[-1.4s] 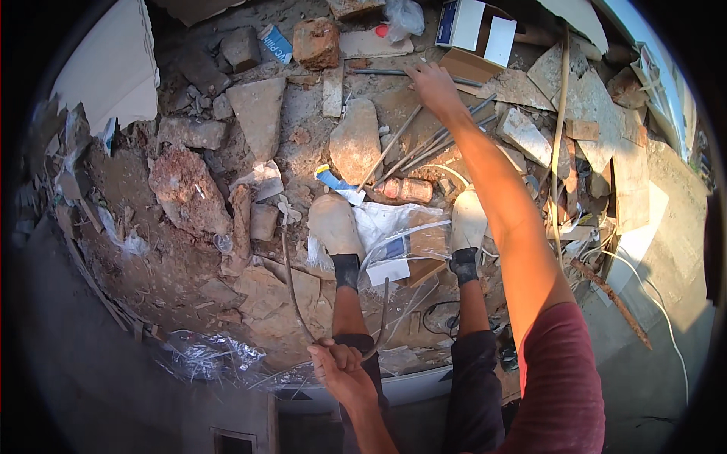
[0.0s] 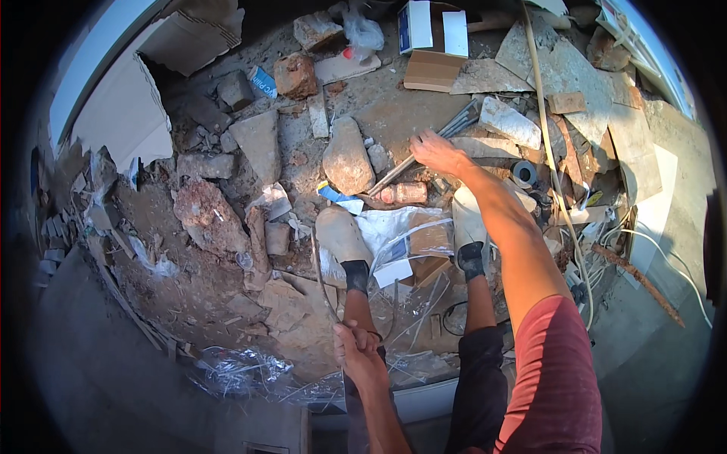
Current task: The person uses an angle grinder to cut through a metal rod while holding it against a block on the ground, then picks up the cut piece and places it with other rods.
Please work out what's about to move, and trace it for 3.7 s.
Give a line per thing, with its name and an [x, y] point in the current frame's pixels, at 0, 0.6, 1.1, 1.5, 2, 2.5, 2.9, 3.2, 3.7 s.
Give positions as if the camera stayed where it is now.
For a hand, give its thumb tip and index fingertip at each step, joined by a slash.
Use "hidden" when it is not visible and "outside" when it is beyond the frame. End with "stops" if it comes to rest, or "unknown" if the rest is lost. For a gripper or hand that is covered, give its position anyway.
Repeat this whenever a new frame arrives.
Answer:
bent metal rod: [338, 322] [291, 385] outside outside [252, 447] [168, 390] [108, 363] [95, 322] [88, 321]
bundle of straight metal rods: [423, 151] [454, 181] [650, 271] [642, 301] outside [147, 236] hidden hidden hidden
left hand: [336, 324]/[354, 322] [270, 377]/[286, 381] outside outside [238, 451]/[236, 444] [168, 403]/[169, 395] [113, 376]/[113, 371] [102, 336]/[102, 333] [89, 334]/[94, 325]
right hand: [424, 149]/[424, 146] [483, 170]/[471, 161] [642, 277]/[644, 266] [644, 305]/[653, 291] outside/[616, 411] [226, 273]/[307, 163] unknown

